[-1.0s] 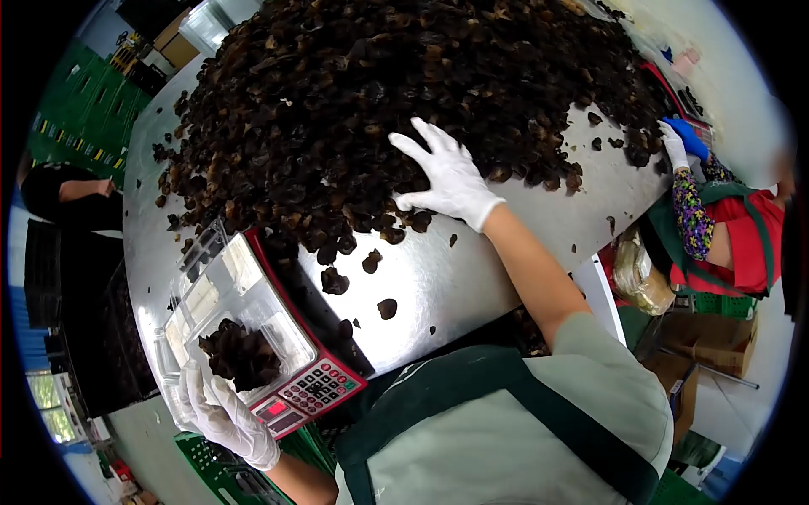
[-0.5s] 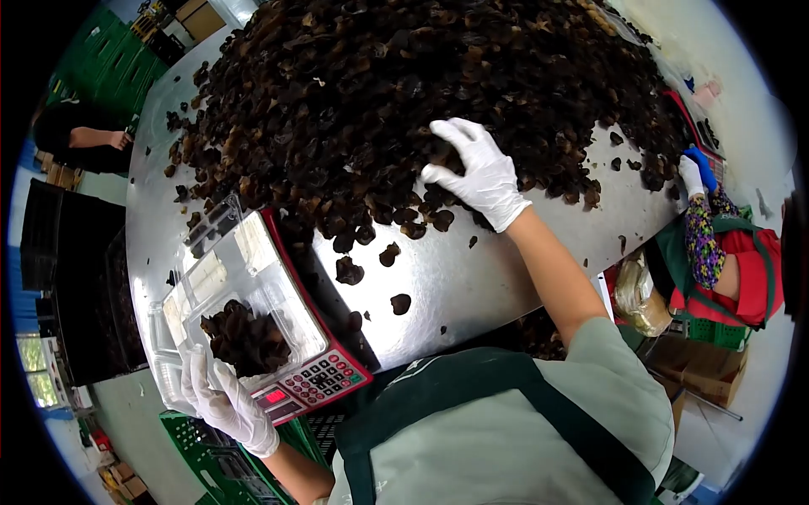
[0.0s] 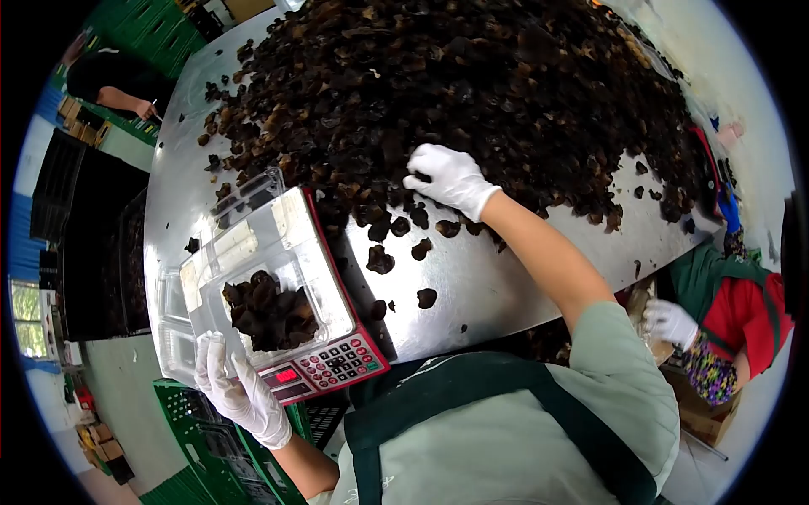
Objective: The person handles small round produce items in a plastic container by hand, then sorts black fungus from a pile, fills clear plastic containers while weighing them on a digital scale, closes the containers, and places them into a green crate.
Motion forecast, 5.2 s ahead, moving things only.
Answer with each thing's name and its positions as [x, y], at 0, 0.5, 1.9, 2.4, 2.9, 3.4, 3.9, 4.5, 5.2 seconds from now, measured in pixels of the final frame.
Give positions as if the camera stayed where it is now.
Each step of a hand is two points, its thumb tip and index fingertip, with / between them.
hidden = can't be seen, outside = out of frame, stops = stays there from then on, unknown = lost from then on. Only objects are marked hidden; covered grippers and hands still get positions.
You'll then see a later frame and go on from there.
handful of black fungus: [415, 177] [376, 169] [247, 278] hidden hidden hidden hidden hidden hidden
left hand: [232, 357]/[216, 337] [230, 369]/[212, 352] [231, 347]/[183, 322] [234, 353]/[223, 331] [221, 307]/[224, 291] [224, 331]/[213, 319] [495, 329]/[511, 299] [474, 329]/[487, 307] [520, 448]/[513, 428]
right hand: [409, 182]/[412, 170] [369, 181]/[371, 163] [234, 291]/[226, 281] [250, 287]/[232, 284] [251, 297]/[231, 303] [240, 355]/[217, 323] [584, 312]/[581, 310] [490, 232]/[487, 218] [508, 222]/[479, 207]

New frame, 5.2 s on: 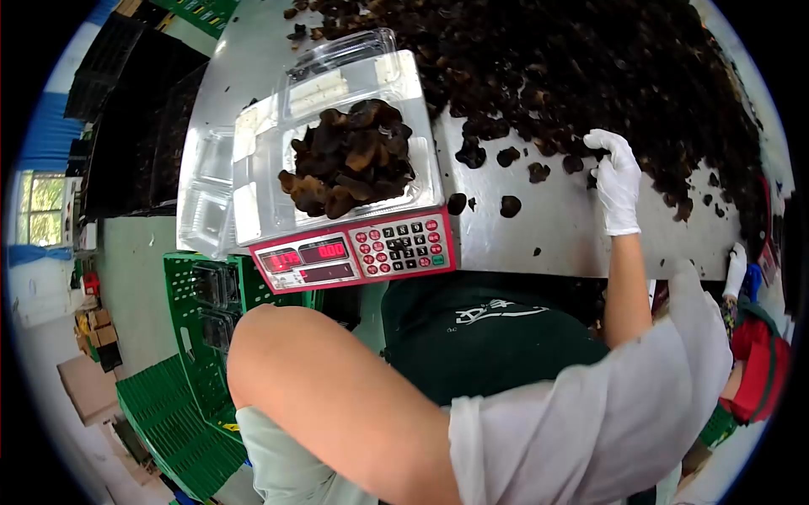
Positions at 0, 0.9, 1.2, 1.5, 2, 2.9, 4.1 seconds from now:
clear plastic clamshell container with black fungus: [348, 126] [350, 125] [346, 126] [339, 127] [319, 129] stops
few pieces of black fungus: [594, 157] [570, 165] [545, 148] [528, 145] [482, 139] [423, 100] hidden
left hand: [650, 359]/[648, 331] [364, 181]/[388, 155] [322, 146]/[326, 119] [381, 144]/[370, 115] [218, 206]/[213, 186] [270, 205]/[267, 180] [249, 115]/[250, 104]
right hand: [609, 159]/[587, 134] [582, 164]/[569, 154] [558, 145]/[541, 136] [524, 130]/[502, 123] [456, 137]/[432, 119] [432, 82]/[421, 82] [670, 273]/[673, 257]

